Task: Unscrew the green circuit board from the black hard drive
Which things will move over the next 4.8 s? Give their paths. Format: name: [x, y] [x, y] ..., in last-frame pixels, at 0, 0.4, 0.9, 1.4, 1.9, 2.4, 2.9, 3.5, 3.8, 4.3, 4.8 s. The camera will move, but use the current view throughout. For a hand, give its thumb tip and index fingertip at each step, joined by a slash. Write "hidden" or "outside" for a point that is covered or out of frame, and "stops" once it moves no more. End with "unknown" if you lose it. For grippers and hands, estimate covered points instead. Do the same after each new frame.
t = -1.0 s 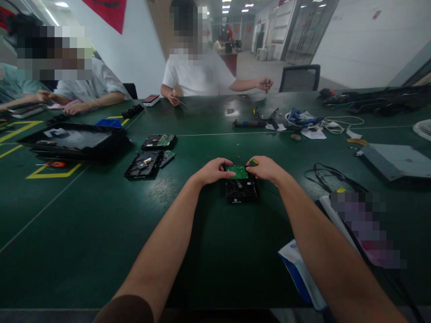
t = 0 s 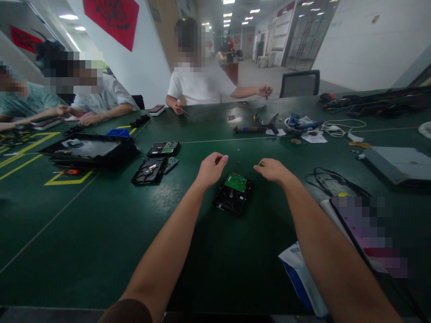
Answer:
yellow and black screwdriver: [261, 164] [262, 165] [261, 164] [245, 160] [246, 159] [249, 179] [245, 186] [248, 182] [260, 171] [265, 167] [269, 166]
left hand: [228, 158]/[225, 163] [250, 216]/[233, 185] [240, 211]/[229, 182] [234, 206]/[226, 177] [234, 205]/[226, 177] [230, 212]/[234, 186] [234, 212]/[238, 192] [234, 211]/[237, 192] [231, 211]/[238, 192] [234, 209]/[229, 178] [230, 208]/[232, 181]
right hand: [254, 167]/[260, 171] [259, 164]/[262, 165] [259, 162]/[264, 162] [239, 163]/[243, 162] [242, 163]/[243, 163] [242, 179]/[243, 179] [241, 185]/[241, 186] [243, 182]/[243, 183] [257, 173]/[254, 161] [257, 168]/[261, 152] [263, 169]/[272, 147]

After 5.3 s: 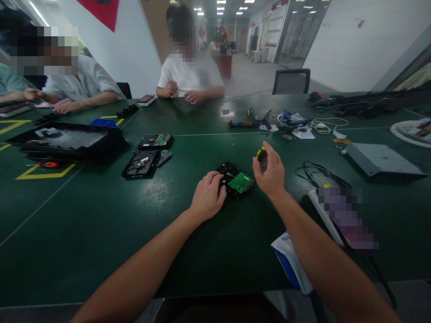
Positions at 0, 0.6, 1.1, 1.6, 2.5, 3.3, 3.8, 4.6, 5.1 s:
yellow and black screwdriver: [261, 155] [264, 153] [261, 155] [267, 152] [255, 155] [254, 156] [248, 157] stops
left hand: [226, 188]/[225, 175] [237, 194]/[230, 173] [239, 191]/[231, 168] [235, 191]/[234, 169] [237, 186]/[234, 171] stops
right hand: [258, 160]/[265, 141] [257, 158]/[268, 140] [254, 158]/[264, 140] [260, 158]/[276, 139] [249, 163]/[262, 143] [248, 164]/[260, 143] [246, 164]/[252, 143] stops

